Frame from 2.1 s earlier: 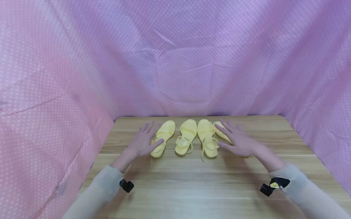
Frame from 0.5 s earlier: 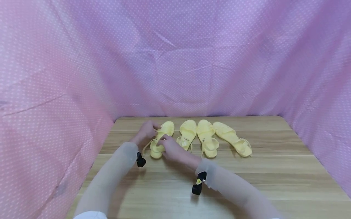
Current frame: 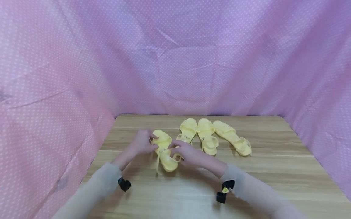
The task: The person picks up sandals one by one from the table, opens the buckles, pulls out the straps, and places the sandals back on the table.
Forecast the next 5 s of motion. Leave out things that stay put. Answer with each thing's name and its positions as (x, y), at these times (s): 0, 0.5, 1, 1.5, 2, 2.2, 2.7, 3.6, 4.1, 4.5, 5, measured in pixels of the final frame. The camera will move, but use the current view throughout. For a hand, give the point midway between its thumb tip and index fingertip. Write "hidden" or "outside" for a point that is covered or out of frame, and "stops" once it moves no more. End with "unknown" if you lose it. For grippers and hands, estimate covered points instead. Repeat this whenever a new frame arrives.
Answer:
yellow sandal: (165, 151) (181, 164) (181, 169) (180, 168) (181, 167) (182, 166) stops
left hand: (156, 143) (167, 166) (175, 177) (187, 180) (186, 181) (185, 180) (185, 180) (184, 182) (185, 182) stops
right hand: (175, 159) (189, 170) (197, 170) (188, 179) (185, 177) (184, 178) (185, 178) (184, 179) (187, 178) (185, 177) (188, 174)

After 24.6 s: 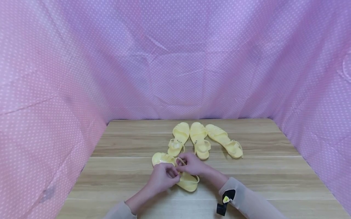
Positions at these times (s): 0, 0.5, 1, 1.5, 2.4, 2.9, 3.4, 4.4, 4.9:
yellow sandal: (175, 172) (175, 172) (175, 171) (175, 172) (173, 172) (149, 156) (145, 146) stops
yellow sandal: (178, 139) (178, 139) (178, 139) (178, 139) (178, 139) (178, 139) (178, 139) (177, 141) (180, 161)
left hand: (177, 180) (176, 180) (176, 180) (175, 180) (158, 155) (147, 136) (152, 129) (172, 132) (167, 153)
right hand: (176, 170) (175, 170) (176, 168) (176, 169) (180, 185) (151, 169) (141, 160) (174, 154) (186, 173)

